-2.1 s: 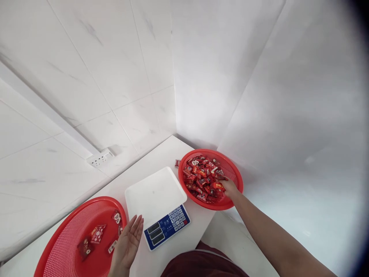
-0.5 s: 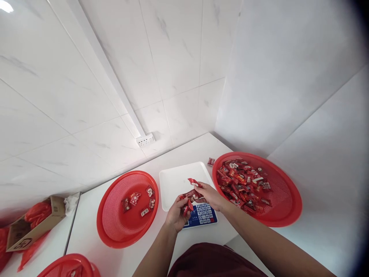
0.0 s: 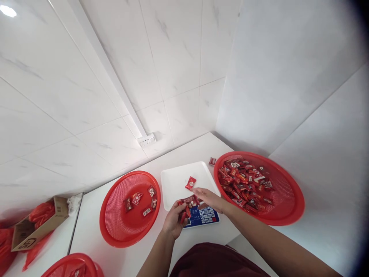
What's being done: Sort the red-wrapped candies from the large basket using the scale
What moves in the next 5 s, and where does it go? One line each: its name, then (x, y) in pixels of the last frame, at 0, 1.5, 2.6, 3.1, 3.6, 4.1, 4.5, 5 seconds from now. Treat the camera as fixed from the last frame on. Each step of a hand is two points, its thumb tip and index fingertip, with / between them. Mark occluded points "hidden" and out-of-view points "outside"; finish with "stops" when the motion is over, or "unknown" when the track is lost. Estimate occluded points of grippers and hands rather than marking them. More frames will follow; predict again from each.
small dark red candy: hidden hidden hidden (196, 197) (182, 199) stops
red candy with yellow lettering: hidden hidden hidden hidden hidden (205, 201) (196, 216) (195, 196)
left hand: (186, 203)/(184, 202) (198, 210)/(196, 196) (195, 206)/(192, 202) (182, 205)/(181, 206) (192, 207)/(192, 209) (190, 207)/(187, 198) (193, 206)/(187, 198) (186, 217)/(181, 212)
right hand: (192, 191)/(188, 190) (202, 211)/(196, 200) (199, 209)/(199, 206) (197, 194)/(196, 192) (198, 211)/(199, 213) (208, 203)/(208, 203) (200, 217)/(199, 216) (196, 196)/(199, 197)

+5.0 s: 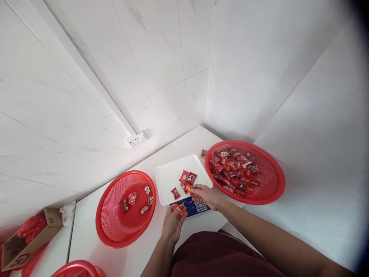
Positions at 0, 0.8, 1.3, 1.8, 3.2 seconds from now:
red candy with yellow lettering: (188, 189) (183, 182) stops
orange-red candy with yellow lettering: (177, 209) (174, 179) stops
left hand: (181, 210)/(176, 206) (169, 202)/(165, 198) (175, 227)/(175, 226) (178, 228)/(178, 226) (178, 230)/(177, 228)
right hand: (189, 189)/(191, 189) (203, 189)/(201, 187) (222, 195)/(221, 184) (223, 196)/(221, 185) (238, 178)/(240, 171)

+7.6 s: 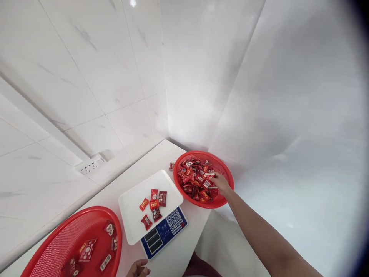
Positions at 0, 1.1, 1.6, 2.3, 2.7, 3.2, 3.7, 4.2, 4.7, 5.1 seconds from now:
dark red rectangular candy: hidden hidden (187, 182) (164, 217) (166, 211) (166, 211) (166, 211) (166, 211) (158, 208) (160, 208)

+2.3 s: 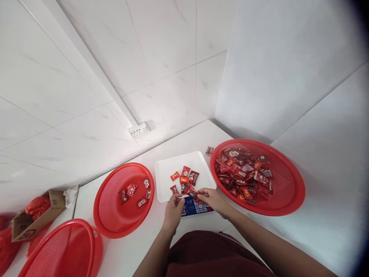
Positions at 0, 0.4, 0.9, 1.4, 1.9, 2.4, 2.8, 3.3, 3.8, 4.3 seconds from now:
red square candy with round logo: (186, 172) (186, 172) (186, 172) (186, 172) (186, 172) (186, 172) (186, 172) (186, 172) (186, 172) (176, 168)
dark red square candy: (193, 177) (193, 177) (193, 177) (193, 177) (193, 177) (193, 177) (193, 177) (193, 177) (193, 177) (184, 171)
orange-red candy with yellow lettering: (175, 176) (175, 176) (175, 176) (175, 176) (175, 176) (175, 176) (175, 176) (173, 176) (168, 174) (167, 173)
dark red rectangular candy: (193, 192) (195, 188) (195, 188) (195, 188) (195, 188) (188, 182) stops
left hand: (184, 197)/(184, 196) (167, 197)/(166, 194) (117, 209)/(106, 208) (119, 219)/(108, 217) (120, 216)/(111, 214) (168, 201)/(165, 189) (172, 186)/(173, 174) (171, 183)/(171, 175) (179, 184)/(177, 176) (187, 183)/(185, 172)
right hand: (196, 195)/(194, 196) (213, 186)/(209, 179) (219, 189)/(218, 177) (219, 190)/(217, 177) (201, 192)/(197, 181) (189, 185)/(186, 175) (212, 186)/(210, 176) (215, 187)/(213, 176) stops

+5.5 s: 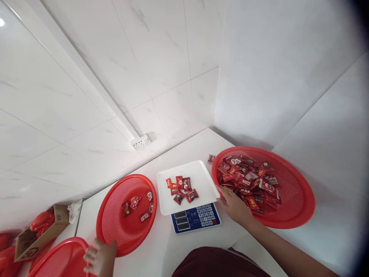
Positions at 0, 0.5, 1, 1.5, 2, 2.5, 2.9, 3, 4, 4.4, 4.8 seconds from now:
red plastic basket: (127, 215) (130, 246) (123, 263) outside outside (60, 275) (51, 269) stops
red plastic basket: (61, 260) (61, 260) (61, 260) (122, 225) (130, 235) stops
dark red patterned candy: (179, 198) (179, 198) (179, 198) (179, 198) (179, 198) (179, 198) (179, 198) (173, 203) hidden hidden (140, 243)
red candy with yellow lettering: (174, 185) (174, 185) (174, 185) (174, 185) (174, 185) (174, 185) (174, 185) (174, 185) (174, 185) (174, 188) (149, 200)
left hand: (112, 234)/(93, 240) (96, 258)/(91, 260) (90, 264)/(97, 248) (96, 273)/(118, 255) unknown

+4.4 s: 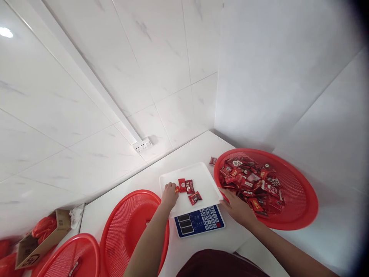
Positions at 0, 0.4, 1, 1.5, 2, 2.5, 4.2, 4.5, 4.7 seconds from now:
dark red square candy: (190, 186) (190, 186) (188, 182) (166, 185) (140, 188) stops
red candy with yellow lettering: (178, 189) (152, 203) (147, 215) (147, 215) (147, 215) hidden hidden hidden hidden
dark red rectangular candy: (195, 198) (195, 198) (195, 198) (195, 198) (192, 197) (158, 228) (146, 202) stops
left hand: (176, 193)/(178, 189) (153, 203)/(155, 198) (188, 188)/(189, 180) (161, 208)/(159, 197) (191, 201)/(195, 195) (167, 240)/(162, 225) (179, 212)/(175, 203) (180, 214)/(175, 205) (181, 214)/(177, 206)

